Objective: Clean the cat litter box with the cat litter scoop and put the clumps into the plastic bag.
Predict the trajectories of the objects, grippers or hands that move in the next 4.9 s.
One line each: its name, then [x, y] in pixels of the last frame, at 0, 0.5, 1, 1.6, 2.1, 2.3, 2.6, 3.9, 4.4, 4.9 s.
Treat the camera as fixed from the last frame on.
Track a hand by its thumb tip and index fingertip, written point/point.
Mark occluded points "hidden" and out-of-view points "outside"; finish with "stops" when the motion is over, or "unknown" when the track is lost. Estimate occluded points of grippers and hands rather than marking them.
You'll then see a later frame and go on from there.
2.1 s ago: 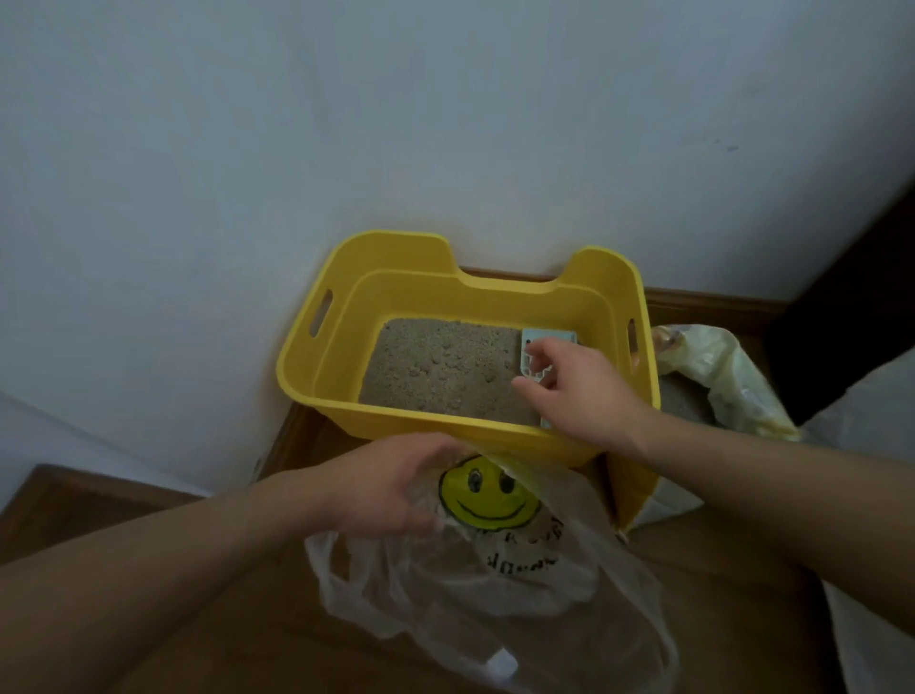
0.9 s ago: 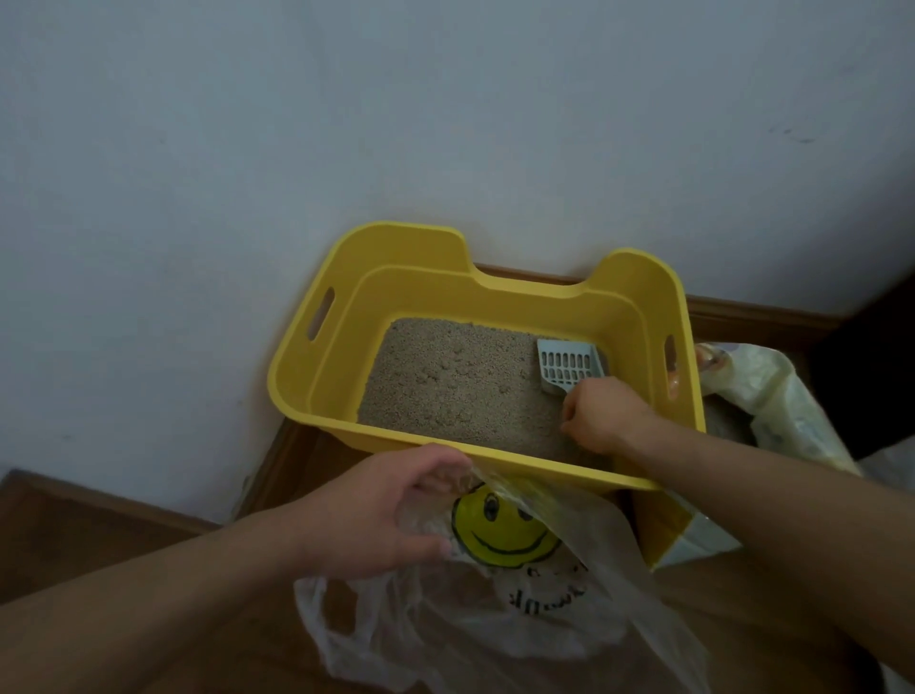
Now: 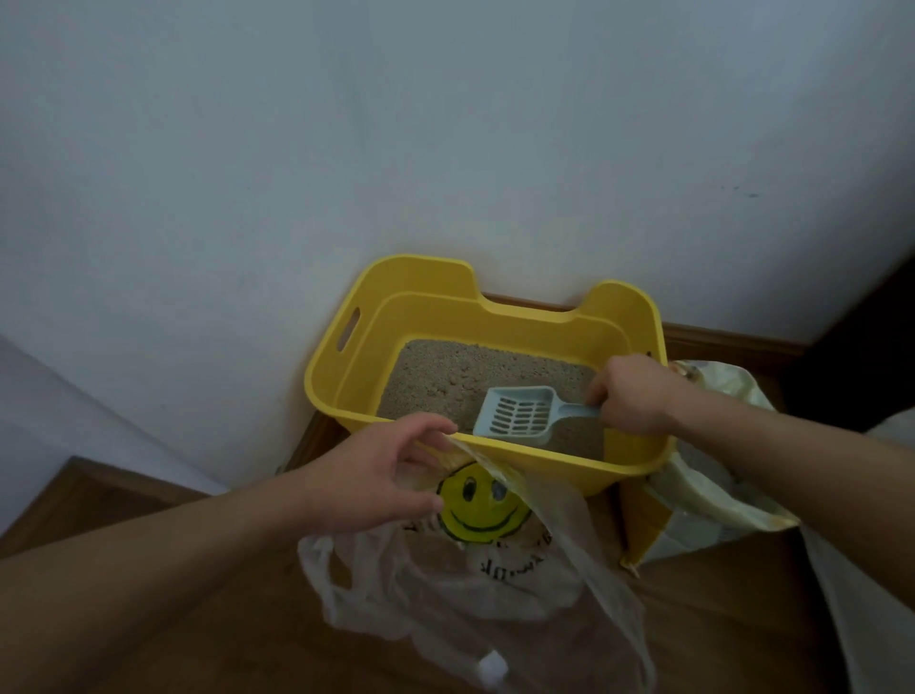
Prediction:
light blue slotted litter scoop: [535, 412] [553, 425] [511, 419] [417, 400] [403, 393] [431, 382] [468, 391] [520, 554] [492, 552] [488, 553]
clear plastic bag with smiley face: [489, 565] [487, 562] [476, 545] [462, 523] [464, 530] [468, 532] [470, 539] [477, 583] stops
left hand: [447, 503]/[463, 424] [440, 477]/[451, 412] [426, 458]/[437, 421] [422, 467]/[435, 423] [420, 471]/[435, 426] [422, 473]/[437, 424] [420, 479]/[440, 424] [398, 484]/[438, 440] [392, 496]/[433, 451] [386, 494]/[428, 449]
right hand: [607, 403]/[587, 411] [597, 415]/[597, 417] [553, 418]/[542, 417] [456, 414]/[458, 415] [464, 411]/[465, 414] [490, 404]/[486, 404] [535, 400]/[526, 403] [606, 536]/[586, 532] [578, 529]/[574, 542] [574, 535]/[559, 542]

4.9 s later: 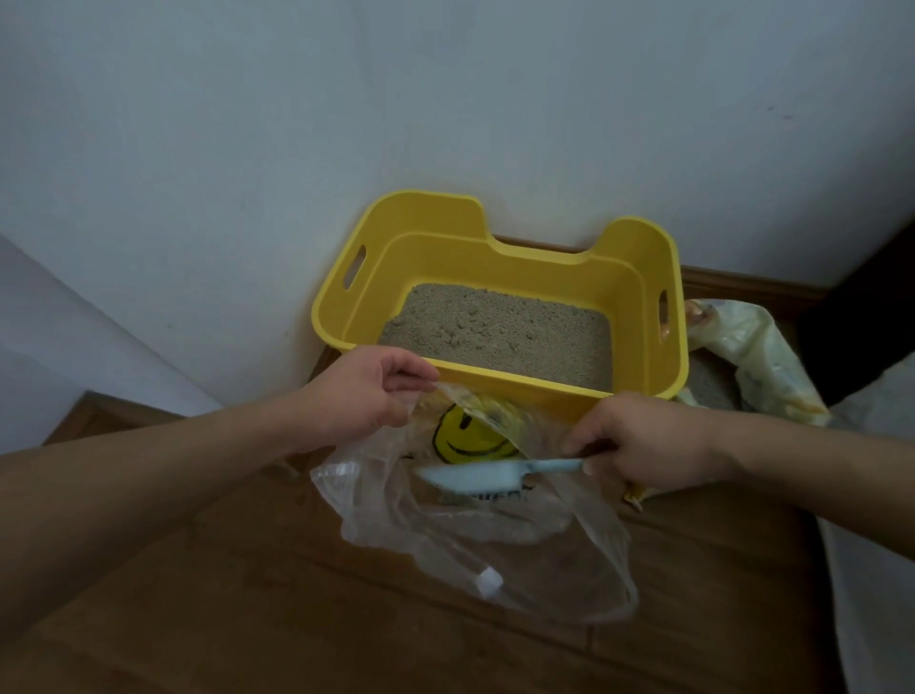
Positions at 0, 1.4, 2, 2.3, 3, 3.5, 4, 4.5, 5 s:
light blue slotted litter scoop: [497, 474] [547, 345] [451, 327] [431, 326] [424, 327] [455, 324] [501, 319] [501, 447] [477, 477]
clear plastic bag with smiley face: [483, 508] [467, 460] [454, 439] [450, 434] [451, 440] [453, 457] [461, 489] [480, 508] [478, 511]
left hand: [396, 424]/[437, 380] [403, 398]/[433, 353] [401, 388]/[426, 345] [400, 389]/[427, 344] [402, 386]/[428, 342] [398, 391]/[422, 343] [384, 399]/[420, 357] [380, 403]/[426, 353] [379, 414]/[426, 361]
right hand: [582, 463]/[567, 470] [584, 332]/[591, 334] [493, 326]/[494, 331] [473, 327]/[471, 332] [482, 333]/[466, 335] [522, 330]/[510, 337] [587, 321]/[557, 320] [594, 427]/[566, 425] [567, 447]/[537, 453]

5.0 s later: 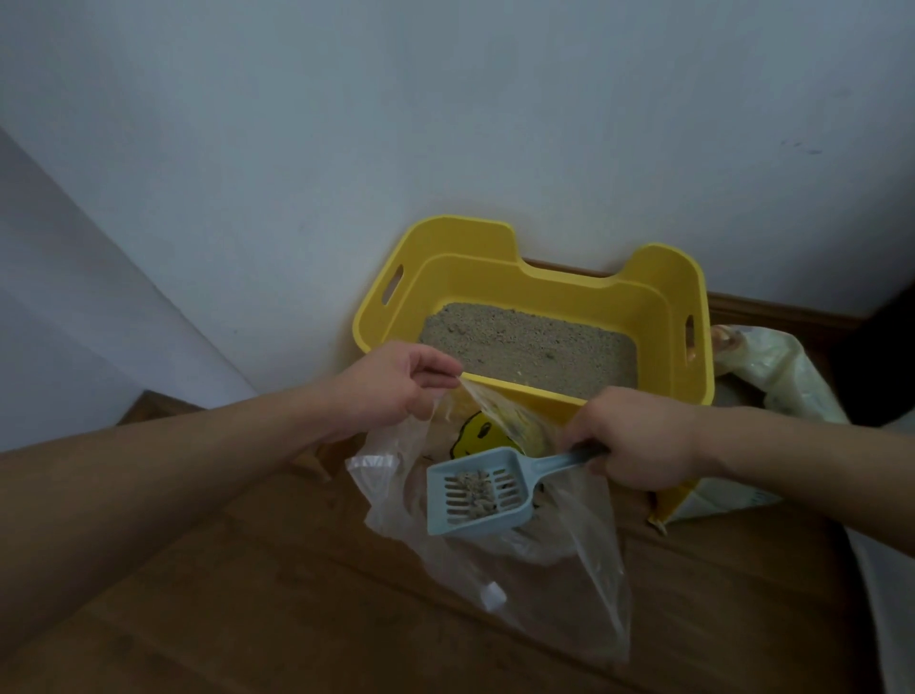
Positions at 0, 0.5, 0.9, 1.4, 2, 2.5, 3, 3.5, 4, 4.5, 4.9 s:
light blue slotted litter scoop: [503, 485] [500, 474] [499, 468] [519, 454] [584, 335] [602, 347] [566, 339] [494, 327] [465, 323] stops
clear plastic bag with smiley face: [503, 518] [502, 518] [502, 520] [501, 519] [501, 503] [502, 480] [498, 462] [490, 441] [484, 435] [487, 435] [490, 440]
left hand: [413, 421]/[458, 373] [415, 421]/[461, 374] [415, 419]/[459, 374] [428, 397]/[461, 373] [437, 386]/[470, 361] [454, 380]/[488, 350] [448, 373]/[479, 344] [441, 376]/[473, 341] stops
right hand: [592, 460]/[563, 465] [588, 450]/[579, 465] [591, 449]/[583, 464] [604, 414]/[567, 409] [668, 343]/[648, 349] [640, 339]/[651, 347] [600, 332]/[607, 339] [531, 328]/[535, 333] [501, 322]/[499, 325] [510, 333]/[496, 333] [527, 329]/[510, 329]

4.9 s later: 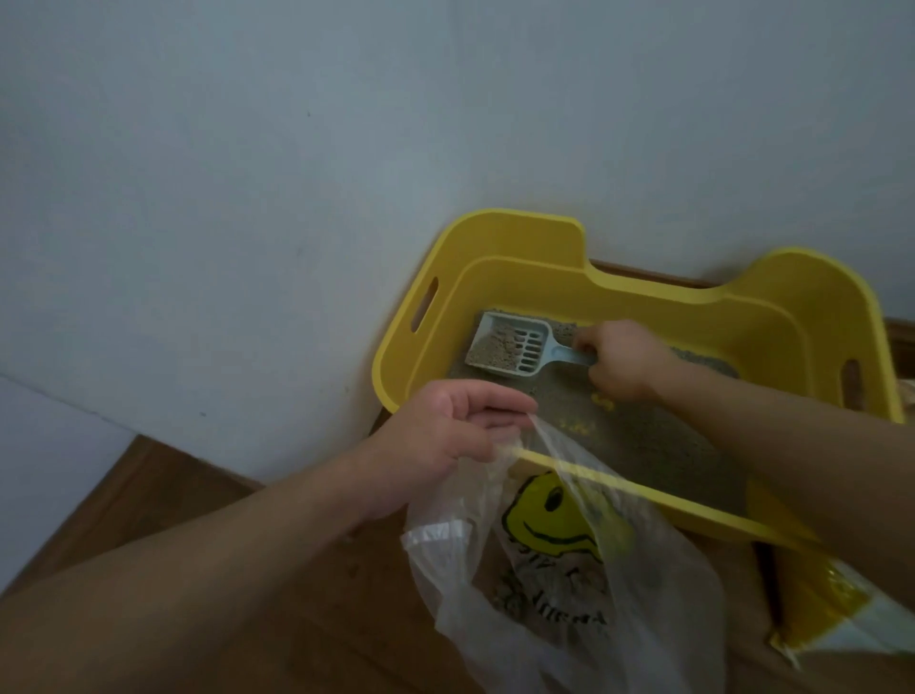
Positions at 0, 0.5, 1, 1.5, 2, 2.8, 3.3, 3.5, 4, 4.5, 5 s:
light blue slotted litter scoop: [525, 348] [543, 344] [575, 351] [629, 415] [610, 609] [580, 603] [609, 588] [630, 536] [609, 375] [533, 352] [525, 351]
clear plastic bag with smiley face: [565, 572] [558, 588] [558, 638] [571, 682] [569, 693] outside [573, 679] [566, 676] [562, 661] [551, 624] [541, 600]
left hand: [488, 461]/[534, 406] [471, 468]/[522, 412] [455, 499]/[511, 435] [464, 523]/[525, 463] [457, 505]/[524, 457] [461, 530]/[524, 464] [477, 498]/[517, 452] [479, 481]/[506, 439] [479, 475]/[507, 434] [491, 460]/[512, 421] [484, 469]/[505, 428]
right hand: [601, 362]/[577, 358] [630, 355]/[598, 351] [694, 365]/[647, 359] [788, 442]/[728, 423] [769, 591]/[704, 590] [749, 579]/[716, 605] [751, 542]/[690, 544] [790, 515]/[722, 505] [713, 438]/[696, 401] [572, 404]/[575, 398] [528, 394]/[545, 383]

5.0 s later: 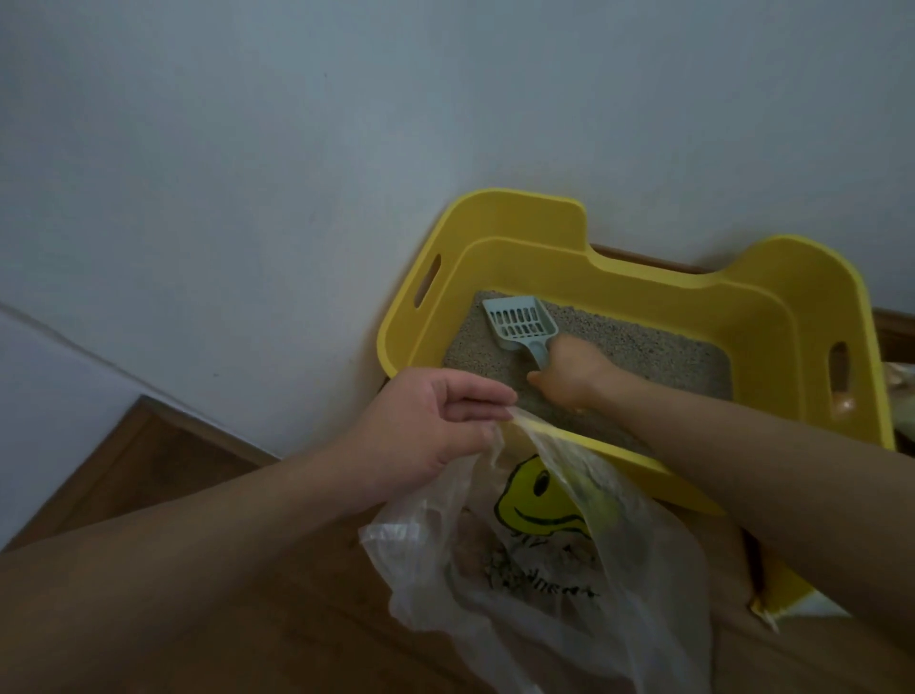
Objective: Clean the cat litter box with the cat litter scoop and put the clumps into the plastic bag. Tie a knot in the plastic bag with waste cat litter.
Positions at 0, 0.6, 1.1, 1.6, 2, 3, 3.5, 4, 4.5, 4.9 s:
light blue slotted litter scoop: [526, 331] [525, 338] [548, 356] stops
clear plastic bag with smiley face: [546, 561] [546, 564] [546, 578] [559, 628] [569, 653] [556, 635] [531, 605] [534, 593] [564, 601] [707, 628]
left hand: [492, 438]/[513, 398] [487, 435]/[509, 396] [486, 445]/[510, 400] [492, 487]/[525, 437] [502, 503]/[532, 443] [421, 502]/[503, 457] [363, 478]/[436, 434] [376, 450]/[352, 485] [477, 414]/[469, 343] [626, 434]/[680, 266]
right hand: [528, 372]/[545, 363] [517, 388]/[541, 384] [528, 377]/[551, 361] [555, 415]/[576, 360] [619, 541]/[630, 469] [704, 603]/[690, 590] [716, 504]/[709, 498] [752, 439]/[743, 448] [768, 402]/[748, 372] [742, 379]/[680, 320]

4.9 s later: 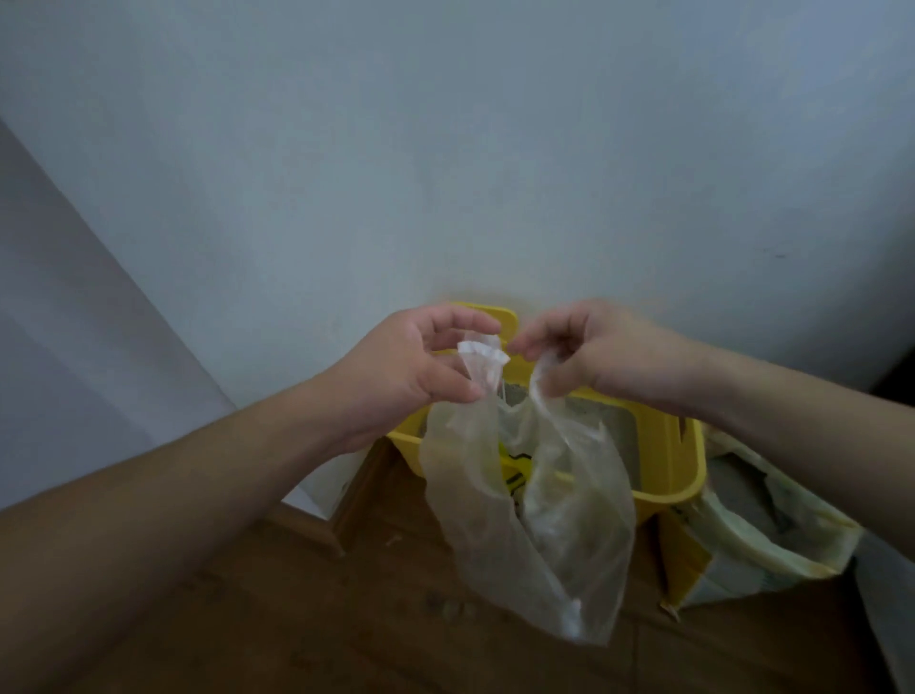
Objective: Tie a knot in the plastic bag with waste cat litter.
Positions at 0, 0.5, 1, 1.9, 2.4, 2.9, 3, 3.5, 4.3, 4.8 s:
clear plastic bag with smiley face: [529, 501] [504, 474] [498, 505] [502, 500] [507, 500] [504, 499] [503, 503] [507, 507] [503, 511] [492, 509]
left hand: [477, 405]/[496, 341] [467, 341]/[475, 334] [469, 381]/[471, 365] [494, 405]/[490, 340] [500, 396]/[501, 391] [499, 392]/[490, 385] [503, 395]/[492, 383] [507, 409]/[495, 384] [491, 409]/[497, 398] [488, 422]/[499, 432]
right hand: [548, 392]/[511, 365] [524, 322]/[527, 325] [526, 377]/[526, 372] [500, 388]/[498, 362] [490, 374]/[500, 350] [480, 408]/[488, 374] [479, 397]/[495, 377] [496, 394]/[499, 389] [496, 411]/[493, 425] [502, 405]/[522, 399]

